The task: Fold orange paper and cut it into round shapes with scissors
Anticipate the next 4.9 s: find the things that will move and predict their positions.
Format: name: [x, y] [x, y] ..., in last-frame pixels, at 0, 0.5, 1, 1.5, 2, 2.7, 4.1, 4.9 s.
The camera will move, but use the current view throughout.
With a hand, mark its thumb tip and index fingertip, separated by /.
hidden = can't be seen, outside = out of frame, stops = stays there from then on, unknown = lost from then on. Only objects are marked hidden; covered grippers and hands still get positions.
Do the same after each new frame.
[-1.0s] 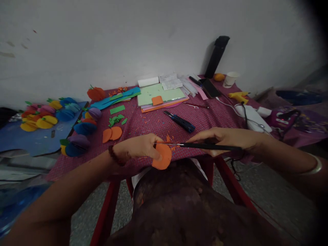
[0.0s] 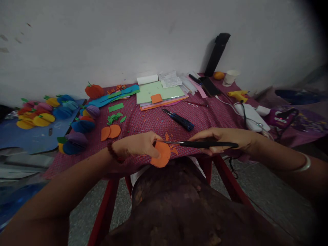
black-handled scissors: [199, 144] [197, 144] [198, 145] [202, 127] [201, 123] [210, 126] stops
rounded orange paper cutout: [161, 154] [160, 155] [159, 155] [155, 137] [122, 136] [151, 123] [130, 121] [130, 121]
left hand: [158, 158]/[161, 157] [158, 160]/[160, 158] [158, 160]/[162, 159] [151, 140]/[152, 142] [125, 137]/[120, 125] [145, 118]/[147, 114] [137, 103]/[139, 102] [159, 103]/[161, 90]
right hand: [209, 154]/[187, 144] [207, 154]/[188, 146] [205, 155]/[186, 146] [204, 133]/[195, 122] [209, 126]/[206, 120] [147, 127]/[141, 119] [174, 97]/[173, 93] [181, 93]/[180, 87]

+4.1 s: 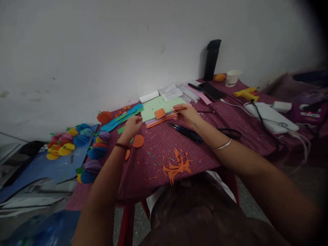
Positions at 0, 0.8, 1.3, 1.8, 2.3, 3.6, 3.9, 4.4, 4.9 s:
folded orange paper square: hidden [182, 104] [182, 103] [179, 116] [177, 110] [162, 125] [161, 126] [157, 127] [161, 127]
left hand: [142, 124]/[144, 122] [164, 118]/[164, 105] unknown
right hand: [176, 112]/[174, 108] [183, 107]/[181, 101] [183, 105]/[181, 100] [175, 110]/[177, 115] [178, 108]/[178, 111] [165, 127]/[165, 129] [165, 124]/[170, 131] [165, 130]/[169, 130] [162, 132]/[160, 128]

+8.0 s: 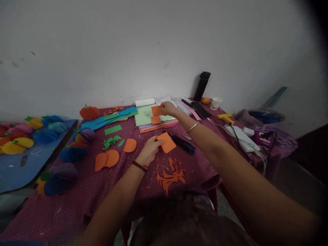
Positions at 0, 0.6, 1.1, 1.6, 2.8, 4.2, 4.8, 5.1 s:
folded orange paper square: [158, 111] [156, 122] stops
folded orange paper square: [167, 143] [161, 143] [158, 141] [160, 131] [159, 138] [158, 138] [163, 130] [162, 130]
small rounded orange paper template: [156, 120] [154, 114] [153, 107] [164, 128] [159, 136] [157, 138] [161, 130] [160, 131]
left hand: [168, 140]/[164, 140] [164, 142]/[164, 139] [159, 135]/[158, 136] [159, 135]/[155, 136] [156, 140]/[153, 141] [154, 138]/[155, 140] [157, 130]/[155, 134] [161, 132]/[158, 137]
right hand: [163, 111]/[161, 111] [153, 117]/[153, 116] [157, 104]/[153, 101] [168, 126]/[169, 125] [163, 138]/[162, 138] [161, 138]/[161, 138] [161, 134]/[162, 134] [161, 135]/[162, 134]

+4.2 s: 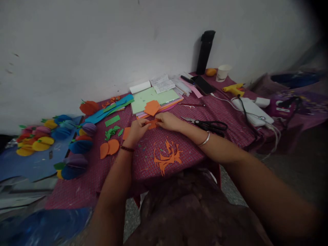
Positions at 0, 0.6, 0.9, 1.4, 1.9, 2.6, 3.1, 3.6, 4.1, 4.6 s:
folded orange paper square: [151, 124] [150, 116] [149, 116] [151, 118] [150, 118] [152, 120] [153, 121] [149, 117] [152, 114] [152, 113]
small rounded orange paper template: [152, 124] [150, 116] [150, 116] [151, 118] [150, 118] [153, 120] [153, 121] [151, 118] [153, 114] [153, 114]
left hand: [150, 125]/[151, 127] [147, 117]/[147, 121] [151, 118]/[150, 123] [138, 113]/[144, 113] [141, 114]/[141, 117] [146, 119]/[143, 122] [149, 121]/[148, 119] [147, 120]/[145, 123] [153, 121]/[150, 118] [144, 116]/[140, 118]
right hand: [157, 123]/[158, 123] [152, 120]/[155, 119] [152, 121]/[155, 120] [155, 121]/[157, 120] [155, 122]/[157, 120] [154, 123]/[157, 122] [157, 124]/[158, 123] [156, 108]/[159, 120] [154, 117]/[157, 120] [154, 117]/[158, 120]

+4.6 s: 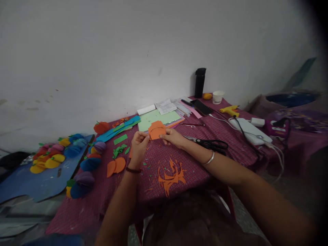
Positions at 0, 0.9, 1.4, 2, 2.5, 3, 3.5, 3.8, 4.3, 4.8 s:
folded orange paper square: [157, 133] [158, 134] [158, 135] [157, 135] [156, 137] [157, 140] [156, 149] [156, 146] [155, 138] [138, 147]
small rounded orange paper template: [158, 134] [158, 135] [158, 135] [157, 135] [156, 137] [157, 140] [156, 149] [156, 146] [155, 138] [138, 149]
left hand: [150, 136]/[147, 137] [152, 137]/[151, 139] [152, 137]/[151, 139] [153, 137]/[150, 136] [156, 140]/[151, 139] [156, 143]/[155, 141] [153, 155]/[152, 153] [155, 150]/[152, 150] [161, 141]/[159, 142] [144, 152]/[140, 153]
right hand: [159, 136]/[162, 139] [159, 138]/[163, 140] [159, 137]/[163, 140] [158, 138]/[162, 140] [159, 138]/[164, 138] [162, 139]/[163, 138] [163, 149]/[163, 149] [163, 147]/[163, 148] [158, 146]/[159, 145] [213, 149]/[207, 143]

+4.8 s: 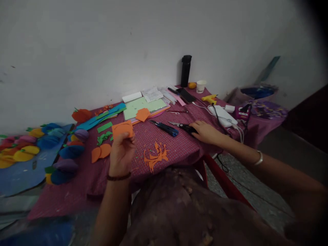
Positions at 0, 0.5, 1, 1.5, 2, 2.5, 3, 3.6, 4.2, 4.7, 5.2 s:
black-handled scissors: [187, 128] [188, 130] [146, 142] [147, 141] [145, 142] [144, 141] [145, 143] stops
folded orange paper square: [122, 130] [124, 132] [109, 124] [117, 125] [117, 127] [117, 128] [114, 130] [120, 133] [118, 133] stops
small rounded orange paper template: [122, 131] [124, 135] [110, 126] [118, 128] [118, 129] [118, 129] [115, 132] [121, 134] [119, 134] stops
left hand: [130, 134]/[126, 135] [133, 135]/[129, 137] [121, 124]/[118, 126] [129, 125]/[125, 129] [130, 126]/[126, 130] [128, 128]/[125, 130] [125, 130]/[122, 133] [130, 134]/[126, 136] [127, 133]/[123, 136] [128, 133]/[124, 137] [125, 134]/[121, 135]
right hand: [193, 132]/[189, 127] [182, 133]/[180, 119] [153, 156]/[138, 135] [149, 153]/[139, 135] [148, 153]/[139, 136] [147, 153]/[138, 138] [148, 153]/[139, 140] [150, 153]/[139, 139] [149, 154]/[139, 139] [149, 154]/[140, 141] [150, 154]/[141, 142]

